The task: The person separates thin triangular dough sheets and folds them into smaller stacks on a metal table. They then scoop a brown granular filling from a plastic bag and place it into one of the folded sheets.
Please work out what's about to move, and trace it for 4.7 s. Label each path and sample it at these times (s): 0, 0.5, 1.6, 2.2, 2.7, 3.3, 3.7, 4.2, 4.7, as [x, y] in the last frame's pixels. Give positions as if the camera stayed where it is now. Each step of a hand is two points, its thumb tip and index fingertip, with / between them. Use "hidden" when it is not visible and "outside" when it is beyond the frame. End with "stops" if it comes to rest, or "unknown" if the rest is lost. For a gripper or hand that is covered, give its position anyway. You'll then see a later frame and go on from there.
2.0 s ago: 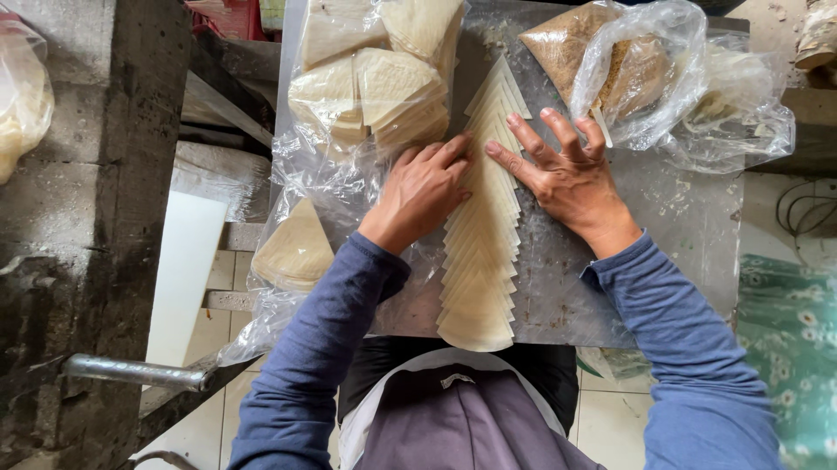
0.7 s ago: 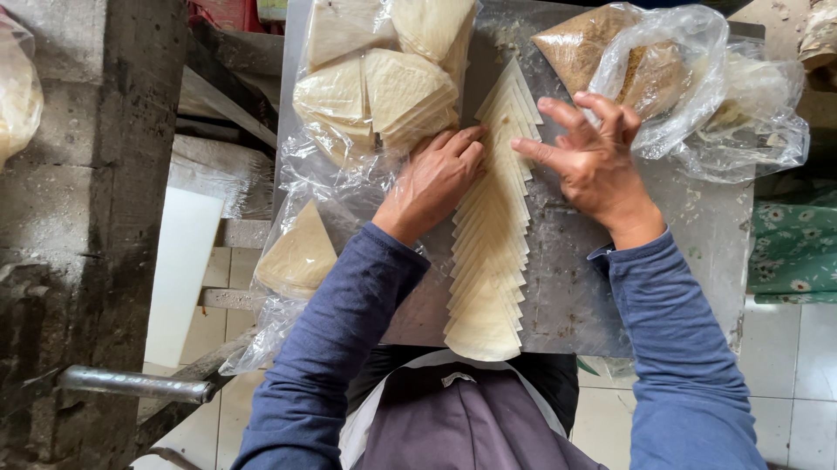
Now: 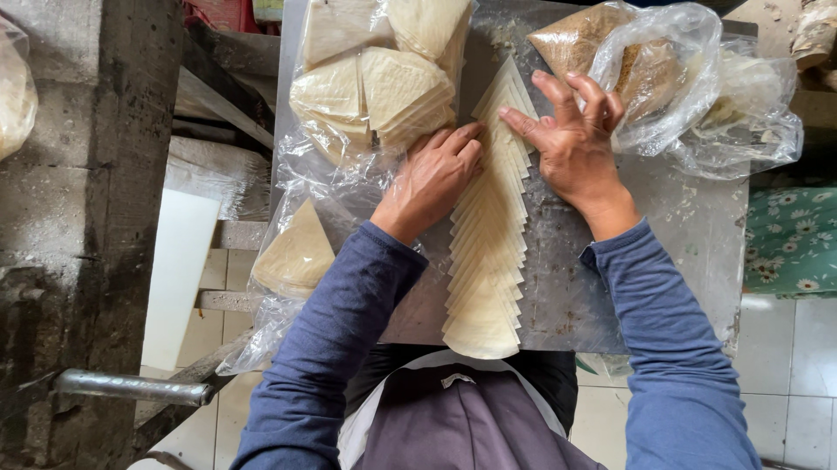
left hand: [478, 167]/[475, 150] [473, 162]/[474, 149] [468, 159]/[487, 134] [466, 157]/[478, 139] stops
right hand: [547, 123]/[509, 121] [545, 101]/[520, 97] [543, 98]/[518, 94] [552, 99]/[513, 95] [639, 114]/[606, 107] [719, 169]/[695, 146] [720, 169]/[693, 153] [740, 144]/[720, 129] [579, 160]/[556, 138]

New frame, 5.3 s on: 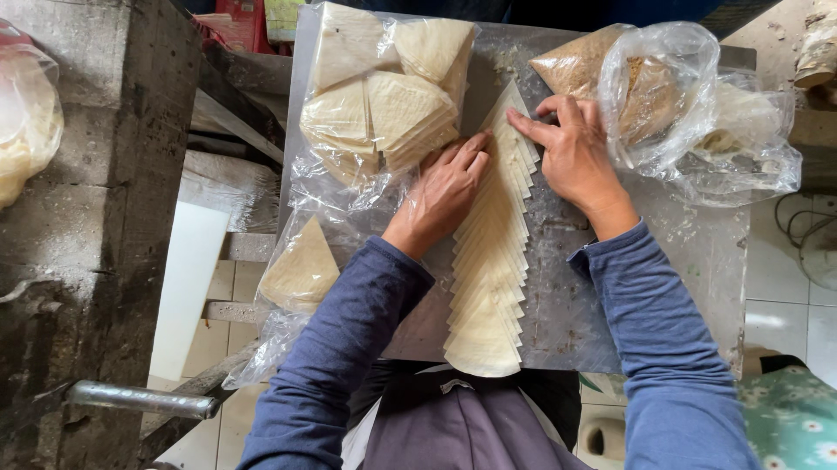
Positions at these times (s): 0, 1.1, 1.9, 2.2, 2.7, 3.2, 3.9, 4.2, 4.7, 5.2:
right hand: [548, 133]/[509, 119] [544, 112]/[504, 97] [544, 99]/[522, 88] [542, 120]/[503, 103] [545, 107]/[519, 94] [544, 99]/[530, 80] [648, 152]/[629, 132] [773, 182]/[739, 168] [742, 178]/[687, 174] [692, 199]/[681, 193]

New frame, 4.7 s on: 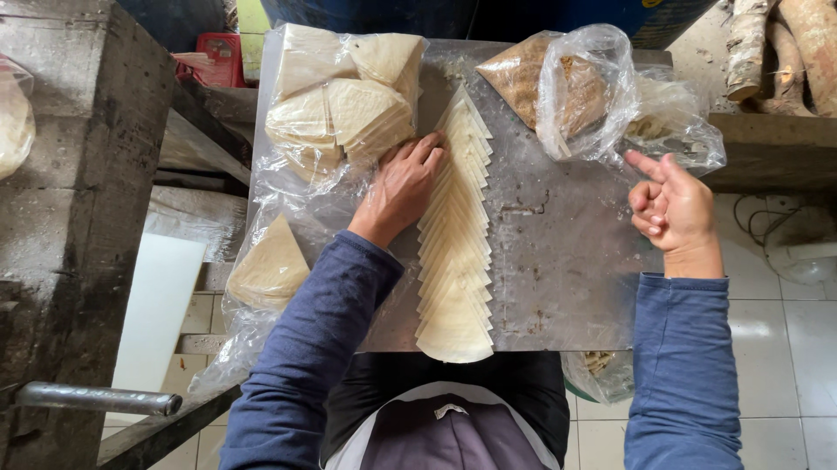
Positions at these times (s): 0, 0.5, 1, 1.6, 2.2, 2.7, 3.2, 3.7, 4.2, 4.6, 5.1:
small bunch of triangular dough sheets: [455, 332] [455, 332] [455, 332] [455, 332] [455, 332] [445, 317] [453, 309] [448, 303] [444, 318] [443, 317] [441, 325]
left hand: [426, 171]/[441, 152] [426, 169]/[441, 151] [427, 169]/[442, 152] [425, 169]/[440, 153] [424, 166]/[441, 147] [422, 164]/[438, 147] [436, 159]/[447, 144] [400, 268]/[419, 246] [426, 301]/[419, 248] [408, 292]/[412, 253] [420, 299]/[418, 236]
right hand: [673, 154]/[629, 158] [636, 179]/[628, 177] [634, 196]/[643, 158] [670, 208]/[647, 188] [452, 373]/[447, 341] [452, 342]/[435, 319] [453, 334]/[431, 311] [462, 313]/[456, 291] [433, 342]/[447, 298] [434, 334]/[448, 290] [429, 351]/[437, 298]

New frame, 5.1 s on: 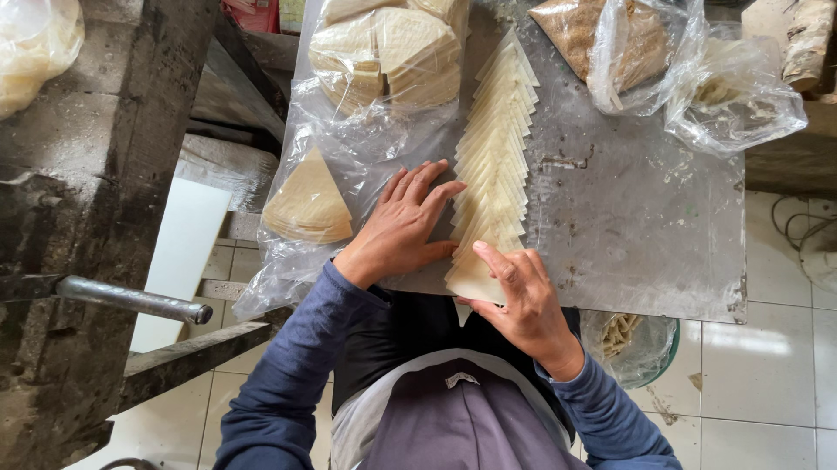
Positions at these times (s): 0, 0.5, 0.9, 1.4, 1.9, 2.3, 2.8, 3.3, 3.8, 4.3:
small bunch of triangular dough sheets: [476, 272] [475, 271] [487, 268] [521, 242] [586, 175] [572, 81] [557, 98] [553, 114] stops
small bunch of triangular dough sheets: hidden hidden hidden hidden [492, 224] [492, 224] [492, 224] [492, 224] [478, 211] [480, 200]
left hand: [454, 249]/[460, 182] [453, 257]/[456, 210] [476, 262]/[464, 206] [470, 242]/[459, 202] [465, 234]/[458, 208] [465, 232]/[456, 208] [463, 232]/[456, 205] [449, 227]/[451, 190] [455, 218]/[449, 208] [460, 211]/[455, 197]
right hand: [459, 299]/[478, 240] [459, 292]/[479, 237] [467, 277]/[480, 232] [502, 243]/[521, 202] [592, 169]/[602, 124] [574, 81]/[576, 61] [542, 133]/[538, 93] [497, 228]/[499, 185] [469, 235]/[465, 200] [480, 211]/[476, 189]

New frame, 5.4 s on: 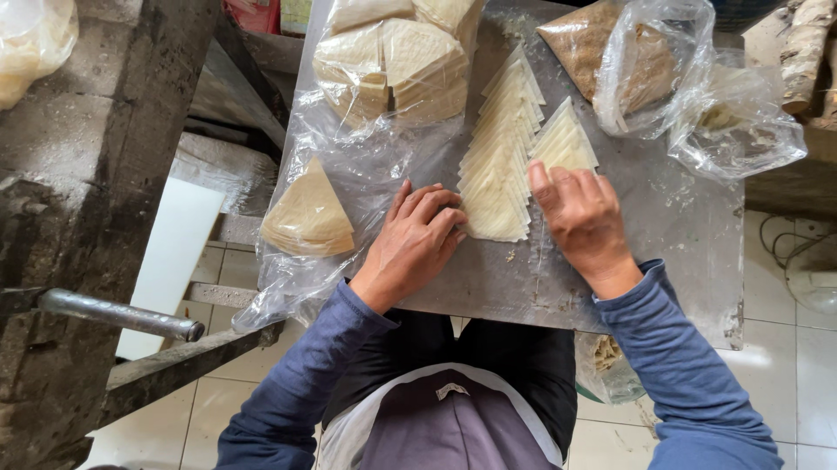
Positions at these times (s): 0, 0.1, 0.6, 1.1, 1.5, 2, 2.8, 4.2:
small bunch of triangular dough sheets: [564, 164] [562, 167] [561, 171] [560, 196] stops
single triangular dough sheet: hidden hidden hidden [482, 216] [485, 210] [570, 162] [498, 248] [493, 270]
left hand: [458, 238]/[459, 220] [459, 239]/[460, 221] [457, 239]/[458, 221] [450, 237]/[453, 211] [452, 236]/[454, 210] [472, 227]/[466, 208] [480, 264]/[473, 241] [573, 44]/[558, 29]
right hand: [548, 190]/[536, 163] [545, 197]/[531, 168] [533, 205]/[526, 174] [485, 249]/[471, 223] [498, 212]/[501, 188] [591, 155]/[608, 134] [499, 294]/[487, 273] [659, 82]/[669, 76]

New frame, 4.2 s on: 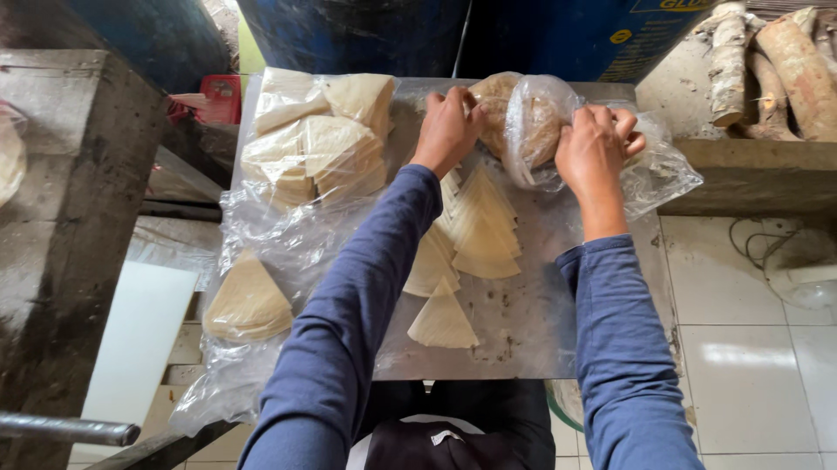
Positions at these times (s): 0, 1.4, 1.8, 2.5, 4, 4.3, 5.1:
plastic bag of brown filling: [526, 124] [542, 125] [545, 124] [539, 121] stops
left hand: [481, 109]/[466, 98] [486, 108]/[483, 104] [493, 111]/[494, 111] [504, 126]/[492, 124] [408, 321]/[399, 308] [401, 288]/[403, 275] [404, 286]/[393, 232]
right hand: [566, 130]/[574, 124] [584, 114]/[608, 82] [553, 141]/[613, 88] [579, 142]/[594, 100] [567, 152]/[570, 155] [569, 153]/[569, 153] [425, 271]/[417, 245]

